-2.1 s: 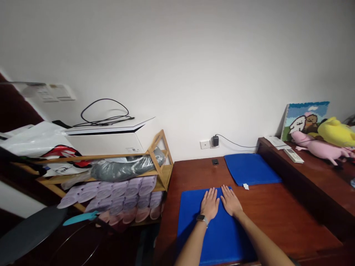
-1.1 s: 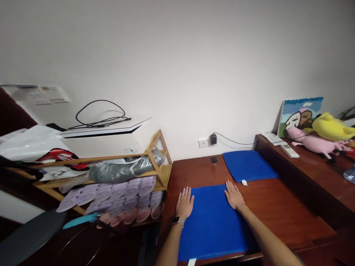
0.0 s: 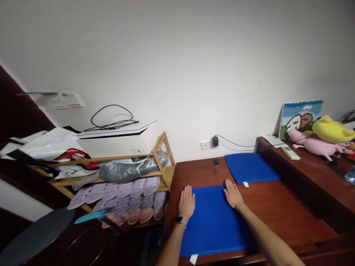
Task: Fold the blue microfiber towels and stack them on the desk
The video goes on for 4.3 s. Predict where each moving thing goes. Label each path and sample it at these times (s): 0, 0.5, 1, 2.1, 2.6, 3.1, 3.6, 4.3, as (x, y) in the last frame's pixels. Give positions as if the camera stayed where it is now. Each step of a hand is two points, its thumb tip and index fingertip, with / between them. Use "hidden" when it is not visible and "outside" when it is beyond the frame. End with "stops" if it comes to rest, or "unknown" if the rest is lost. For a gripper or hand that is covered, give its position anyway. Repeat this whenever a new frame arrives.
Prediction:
left hand: (195, 195)/(194, 187) (198, 203)/(196, 194) (218, 217)/(217, 204) (197, 223)/(197, 210) (212, 201)/(211, 191) (201, 195)/(200, 187) (196, 195)/(195, 187) (190, 195)/(190, 188)
right hand: (223, 190)/(224, 182) (218, 198)/(218, 189) (220, 211)/(219, 200) (222, 216)/(222, 204) (225, 193)/(226, 184) stops

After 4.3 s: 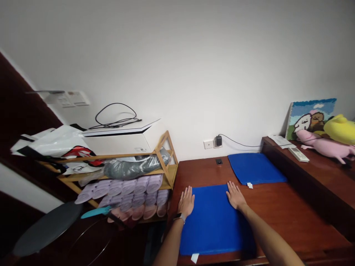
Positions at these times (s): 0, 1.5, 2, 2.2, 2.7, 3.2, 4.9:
blue microfiber towel: (216, 219) (216, 219) (216, 219) (216, 219) (216, 219) (216, 219) (231, 229)
left hand: (193, 193)/(192, 186) (256, 265)/(254, 232) (256, 265)/(256, 235) outside/(257, 237) (228, 206)/(231, 198) (200, 189)/(200, 182) (189, 240)/(192, 235)
right hand: (226, 190)/(228, 182) (236, 213)/(230, 201) (230, 199)/(226, 189) (230, 196)/(228, 187) (225, 192)/(224, 183) (225, 189)/(224, 181) (291, 242)/(279, 228)

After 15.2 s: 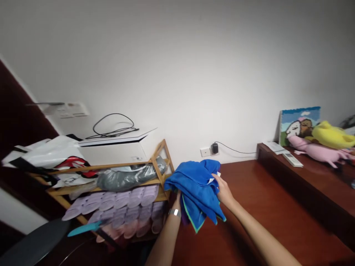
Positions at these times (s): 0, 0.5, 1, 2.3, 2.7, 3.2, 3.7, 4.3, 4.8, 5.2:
bundle of microfiber towels: (196, 189) (185, 174) (185, 173) hidden (187, 174) stops
blue microfiber towel: hidden hidden hidden (243, 178) (255, 188) (255, 196) (261, 199) (286, 238) (265, 215) (232, 189)
right hand: (212, 184)/(208, 175) (208, 184)/(207, 182) (201, 175)/(200, 171) (293, 138)/(294, 136) (275, 174)/(277, 174) (265, 187)/(266, 190) (274, 193)/(275, 195) (320, 202)/(316, 203) (334, 155)/(337, 155) (316, 164)/(314, 165)

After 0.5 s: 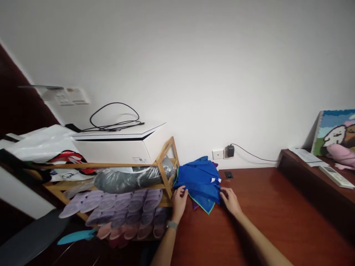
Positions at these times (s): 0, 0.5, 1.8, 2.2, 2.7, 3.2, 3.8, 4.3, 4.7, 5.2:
blue microfiber towel: hidden hidden (274, 196) (295, 214) (298, 228) (308, 234) outside outside (264, 213) (246, 241)
left hand: (188, 190)/(187, 188) (201, 201)/(199, 194) unknown
right hand: (222, 193)/(219, 189) (213, 179)/(210, 174) outside (349, 209)/(342, 205) (334, 230)/(331, 231) (354, 244)/(349, 245) unknown

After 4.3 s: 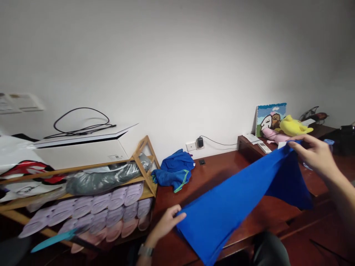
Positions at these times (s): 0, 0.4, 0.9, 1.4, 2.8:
blue microfiber towel: (241, 196) (215, 178) (212, 205) (215, 215) (217, 219)
left hand: (186, 214)/(180, 217) (153, 191)/(148, 195) (169, 243)/(171, 239) (164, 244)/(168, 246) (174, 207)/(171, 198)
right hand: (288, 142)/(290, 142) (278, 150)/(277, 151) (271, 204)/(271, 207) (274, 210)/(273, 212) (234, 185)/(234, 178)

